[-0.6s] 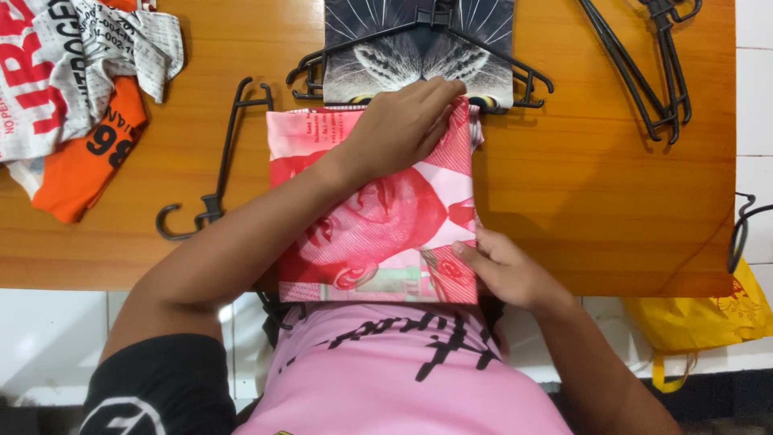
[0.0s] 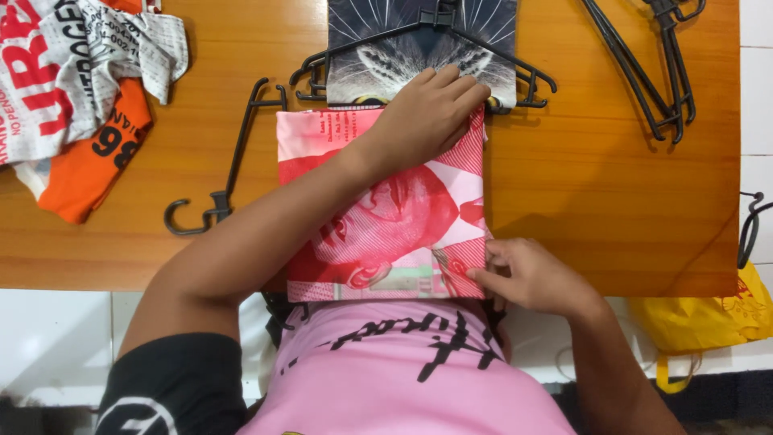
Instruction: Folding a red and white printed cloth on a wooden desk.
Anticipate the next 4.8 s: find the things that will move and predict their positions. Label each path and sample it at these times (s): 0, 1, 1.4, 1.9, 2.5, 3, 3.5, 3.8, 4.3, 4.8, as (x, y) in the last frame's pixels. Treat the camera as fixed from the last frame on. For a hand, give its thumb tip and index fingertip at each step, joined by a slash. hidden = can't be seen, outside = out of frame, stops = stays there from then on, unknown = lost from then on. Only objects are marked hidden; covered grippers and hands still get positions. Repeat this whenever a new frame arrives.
red and white printed cloth: (384, 203) (390, 202) (391, 202) (393, 203) (394, 199) (395, 187) (421, 184) stops
left hand: (469, 119)/(486, 91) (466, 123)/(463, 110) (475, 142)/(483, 111) (462, 139)/(468, 114) (459, 127)/(469, 104) (440, 114)/(439, 89) (517, 108)/(529, 89) (509, 122)/(524, 104) (517, 119)/(537, 98) (514, 123)/(539, 99)
right hand: (471, 275)/(486, 281) (473, 222)/(499, 221) (475, 219)/(494, 217) (460, 223)/(479, 200) (463, 259)/(457, 233) (458, 266)/(460, 212) (473, 275)/(490, 281) (478, 275)/(491, 290) (478, 277)/(495, 293) (523, 160)/(543, 139)

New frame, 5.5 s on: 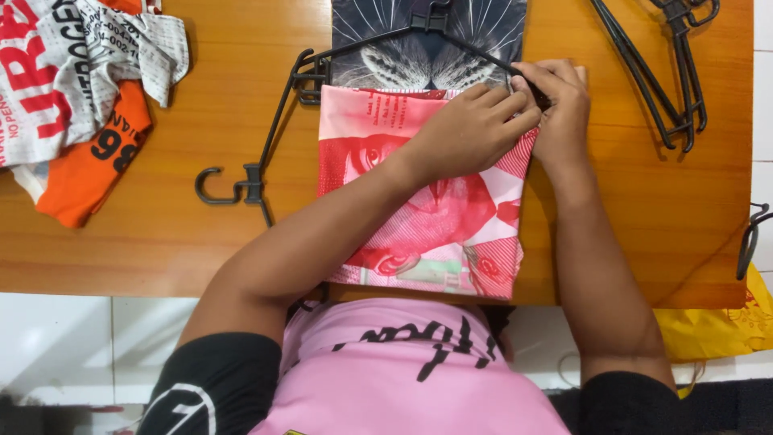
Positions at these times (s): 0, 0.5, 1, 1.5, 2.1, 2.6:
left hand: (514, 132)/(531, 105) (512, 133)/(526, 113) (523, 124)/(519, 107) (520, 111)/(500, 88) (519, 112)/(492, 92) (517, 112)/(485, 94)
right hand: (518, 80)/(517, 66) (520, 100)/(517, 64) (555, 67)/(542, 62) (529, 86)/(539, 98) (536, 76)/(547, 111) (541, 73)/(549, 110)

